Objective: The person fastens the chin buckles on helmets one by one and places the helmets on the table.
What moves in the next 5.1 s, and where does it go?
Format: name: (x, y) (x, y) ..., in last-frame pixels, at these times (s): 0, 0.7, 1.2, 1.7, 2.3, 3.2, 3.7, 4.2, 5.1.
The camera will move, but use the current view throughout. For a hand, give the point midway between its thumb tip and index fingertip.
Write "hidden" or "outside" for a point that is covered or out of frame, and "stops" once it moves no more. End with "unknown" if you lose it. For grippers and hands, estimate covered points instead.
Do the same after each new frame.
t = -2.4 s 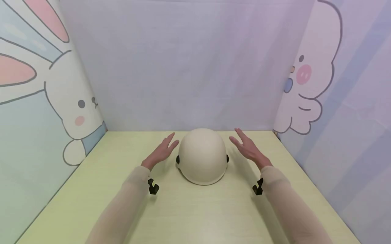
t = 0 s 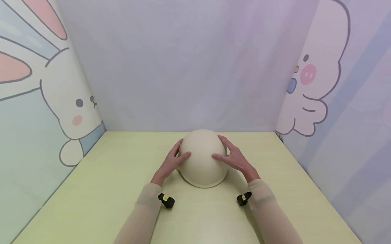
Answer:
cream helmet with black lining and chin straps: (203, 158) (203, 158) (203, 158) (203, 158) (204, 158) (203, 156) (206, 154) (206, 153) (206, 150)

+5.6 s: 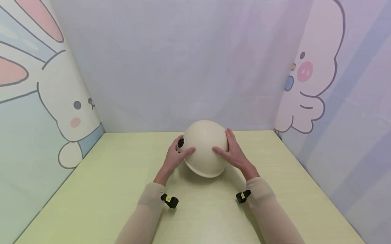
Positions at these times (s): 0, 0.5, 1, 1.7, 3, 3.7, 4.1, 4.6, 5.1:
cream helmet with black lining and chin straps: (205, 148) (205, 148) (205, 148) (208, 147) (210, 142) (209, 141) (211, 140) stops
left hand: (188, 142) (188, 142) (188, 142) (190, 144) (193, 140) (199, 144) (204, 148) (204, 145) (204, 143)
right hand: (221, 138) (216, 139) (216, 137) (214, 135) (220, 128) (220, 126) (222, 125) stops

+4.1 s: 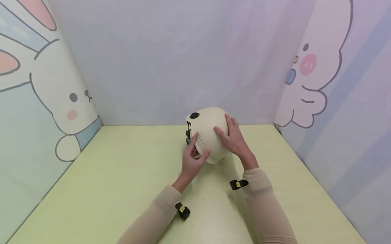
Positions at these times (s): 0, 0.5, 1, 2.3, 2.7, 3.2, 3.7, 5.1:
left hand: (204, 143) (204, 140) (203, 138) (205, 138) (207, 139) (207, 139) (208, 139) (213, 144)

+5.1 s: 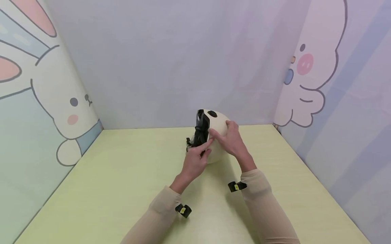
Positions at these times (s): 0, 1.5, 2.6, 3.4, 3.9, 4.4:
left hand: (213, 145) (216, 150) (217, 151) (220, 152) (208, 150) (196, 147)

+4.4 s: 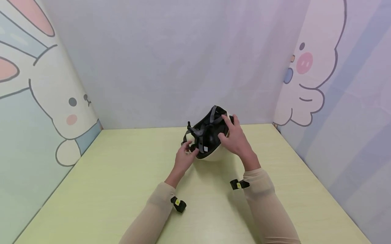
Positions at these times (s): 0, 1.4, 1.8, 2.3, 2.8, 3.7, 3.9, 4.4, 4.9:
cream helmet with black lining and chin straps: (212, 134) (210, 134) (208, 134) (207, 135) (205, 137) (205, 138) stops
left hand: (195, 146) (193, 145) (191, 143) (190, 142) (188, 140) (185, 140) stops
right hand: (223, 124) (225, 125) (226, 126) (227, 128) (225, 132) (222, 137) (223, 137) (224, 141) (225, 142)

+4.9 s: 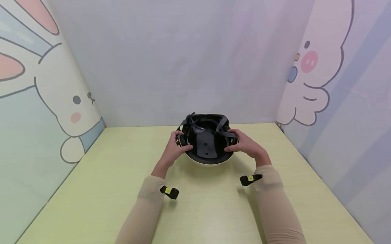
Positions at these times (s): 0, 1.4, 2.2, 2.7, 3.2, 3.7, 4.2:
left hand: (187, 141) (185, 136) (184, 131) (190, 138) stops
right hand: (227, 141) (227, 138) (226, 138) (226, 137) (226, 137) (217, 133) (203, 140)

